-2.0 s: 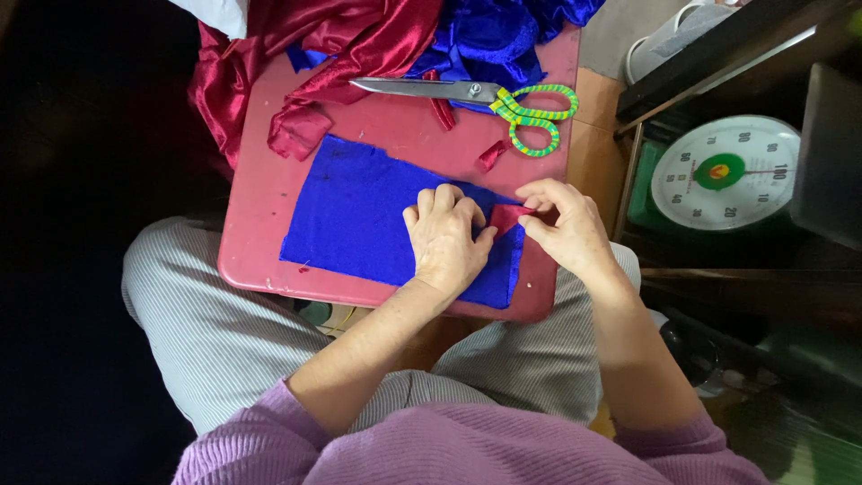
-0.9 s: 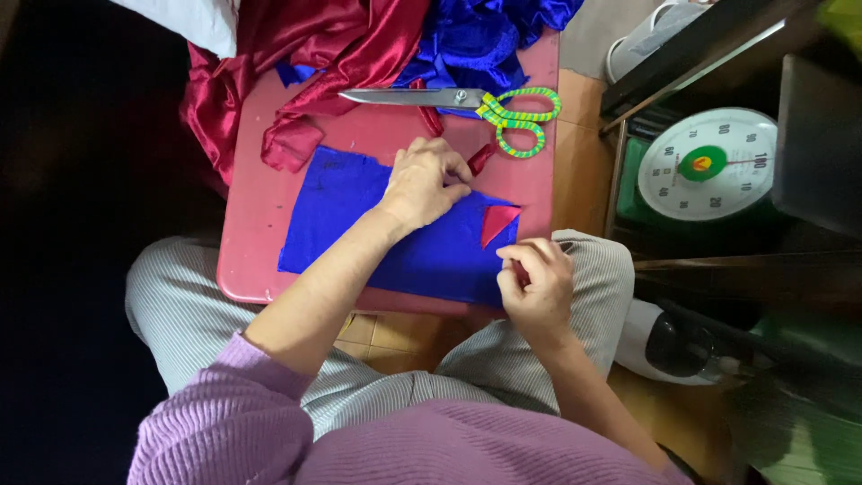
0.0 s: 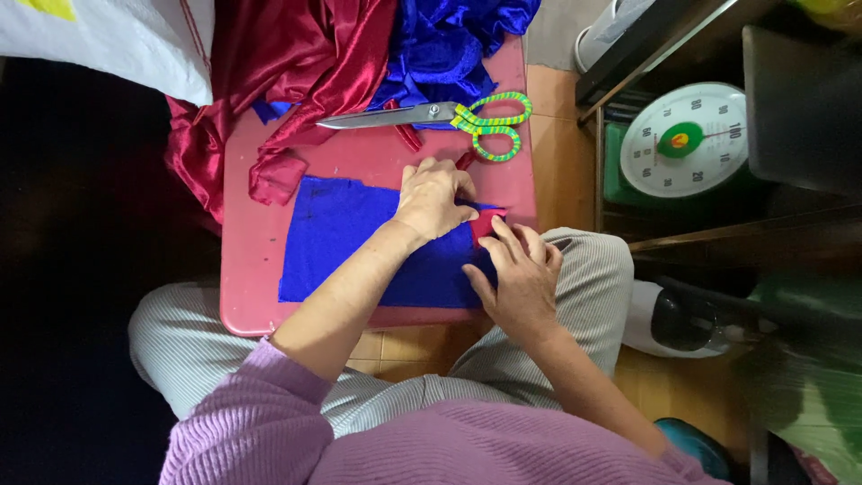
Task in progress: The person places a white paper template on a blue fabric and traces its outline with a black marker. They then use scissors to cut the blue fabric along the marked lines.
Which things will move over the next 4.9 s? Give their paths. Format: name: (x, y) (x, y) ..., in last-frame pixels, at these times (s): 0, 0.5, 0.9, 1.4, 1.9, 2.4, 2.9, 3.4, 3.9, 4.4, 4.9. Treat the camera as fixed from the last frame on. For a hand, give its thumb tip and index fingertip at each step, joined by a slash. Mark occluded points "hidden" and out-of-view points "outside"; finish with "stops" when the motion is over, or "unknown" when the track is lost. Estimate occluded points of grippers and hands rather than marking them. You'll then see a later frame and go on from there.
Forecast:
left hand: (473, 215)/(469, 202) (470, 216)/(466, 208) (472, 220)/(466, 213) (472, 218)/(465, 216) (473, 215)/(465, 213) (471, 215)/(466, 211) (472, 214)/(467, 209) (473, 213)/(468, 208) (431, 266)/(436, 260) (486, 282)/(483, 250) (485, 278)/(480, 248)
right hand: (467, 265)/(483, 241) (518, 215)/(522, 208) (502, 218)/(512, 214) (503, 215)/(512, 211) (504, 213)/(511, 210) (507, 214)/(515, 202) (499, 226)/(501, 214) (482, 248)/(480, 245) (490, 249)/(483, 246) (499, 234)/(493, 234) (509, 221)/(500, 218)

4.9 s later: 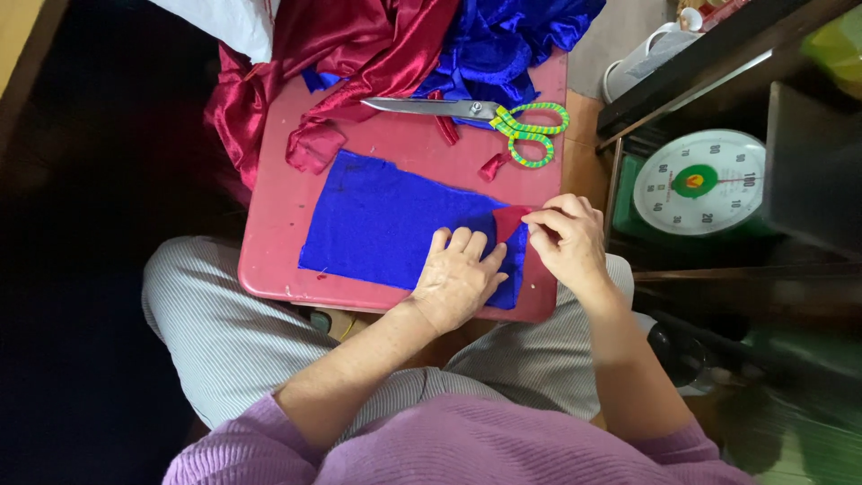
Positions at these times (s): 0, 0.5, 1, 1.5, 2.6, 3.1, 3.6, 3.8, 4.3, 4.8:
small red fabric triangle: (508, 220) (506, 219) (509, 222) (521, 214) (537, 213) (522, 219) (541, 155) (532, 134) (455, 135) (455, 135)
left hand: (503, 277)/(502, 247) (483, 207)/(485, 199) (489, 212)/(490, 205) (490, 214)/(496, 206) (489, 219)/(501, 212) (485, 213)/(496, 203) (489, 220)/(508, 219) (499, 233)/(513, 225) (482, 226)/(519, 239) (495, 217)/(525, 220)
right hand: (533, 226)/(526, 221) (489, 234)/(509, 229) (528, 224)/(532, 228) (529, 221)/(529, 224) (556, 216)/(554, 216) (543, 212)/(548, 209) (560, 152)/(558, 143) (555, 125)/(547, 119) (496, 125)/(483, 98) (492, 276)/(524, 218)

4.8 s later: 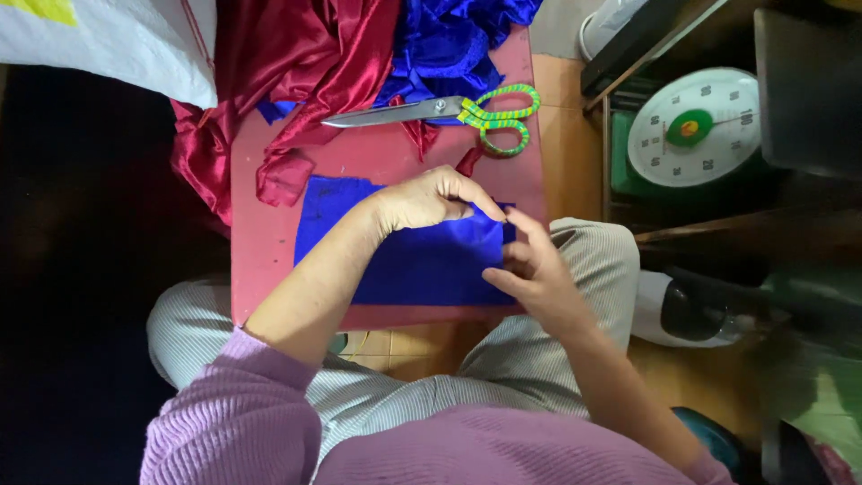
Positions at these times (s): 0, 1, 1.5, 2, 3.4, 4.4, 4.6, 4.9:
scissors with green-yellow handles: (440, 106) (440, 106) (440, 106) (440, 106) (439, 111) (557, 434) (556, 413) (531, 347)
blue fabric rectangle: (403, 247) (402, 250) (404, 251) (395, 249) (390, 246) stops
left hand: (478, 217)/(508, 215) (485, 216)/(510, 217) (492, 215)/(503, 212) (475, 216)/(477, 212) (472, 305)/(470, 290) (470, 292)/(468, 290) stops
right hand: (486, 277)/(509, 212) (484, 292)/(499, 253) (484, 288)/(483, 275) (476, 280)/(473, 285) (493, 136)/(474, 103) outside/(553, 473) (589, 440)/(556, 465) (557, 375)/(531, 395)

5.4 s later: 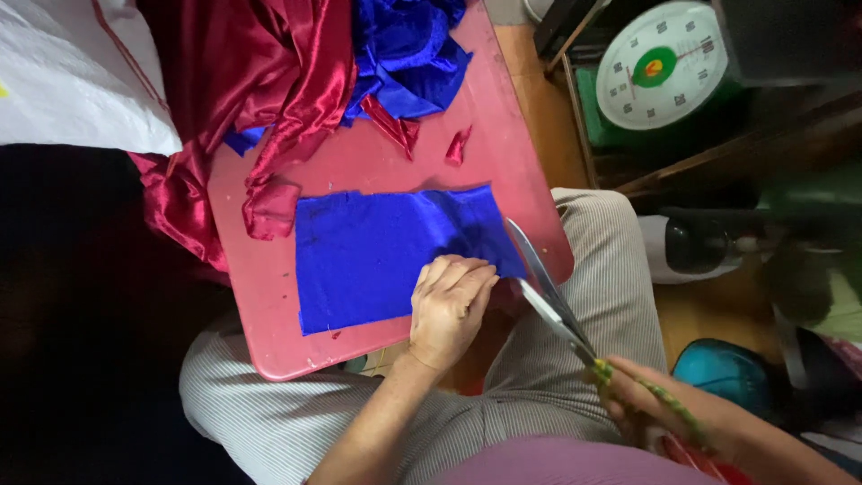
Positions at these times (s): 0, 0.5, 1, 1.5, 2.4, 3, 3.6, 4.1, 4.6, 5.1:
scissors with green-yellow handles: (579, 344) (555, 340) (569, 345) (578, 339) (566, 288) (566, 297) (550, 313) (539, 309) (530, 304) (558, 302)
blue fabric rectangle: (401, 255) (397, 259) (397, 259) (403, 249) (401, 255) (400, 257) (400, 257) (402, 257) (403, 257) (374, 247)
left hand: (494, 277)/(493, 272) (503, 321)/(491, 318) (488, 313)/(492, 295) (492, 286)/(494, 282) (492, 296)/(495, 286) (489, 293)/(493, 288) (492, 298)/(494, 287) (492, 295)/(495, 288) (494, 297)/(496, 288) (327, 270)/(323, 269)
right hand: (600, 370)/(598, 395) (584, 367)/(572, 397) (603, 361)/(579, 394) (619, 365)/(581, 382) (600, 327)/(586, 331) (588, 334)/(596, 349) (572, 342)/(565, 364) (561, 333)/(569, 384) (546, 322)/(530, 360) (592, 325)/(561, 355)

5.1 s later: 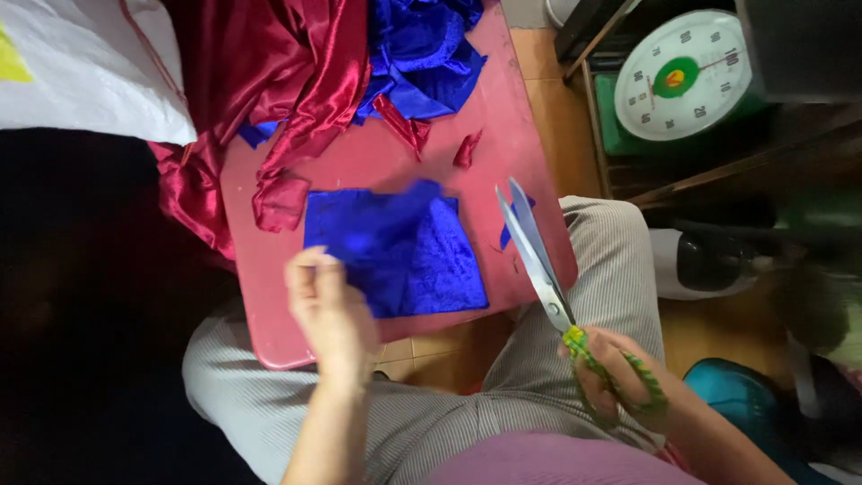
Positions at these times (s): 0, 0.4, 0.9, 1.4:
scissors with green-yellow handles: (555, 309) (564, 331) (576, 329) (548, 335)
blue fabric rectangle: (374, 242) (298, 249) stops
shiny blue fabric piece: (444, 263) (444, 263) (408, 237) (353, 218)
left hand: (330, 262)/(325, 261) (411, 325)/(414, 316) (377, 270)/(378, 258) (351, 241)/(333, 214)
right hand: (589, 334)/(557, 361) (601, 350)/(576, 392) (614, 349)/(589, 388) (587, 355)/(558, 383)

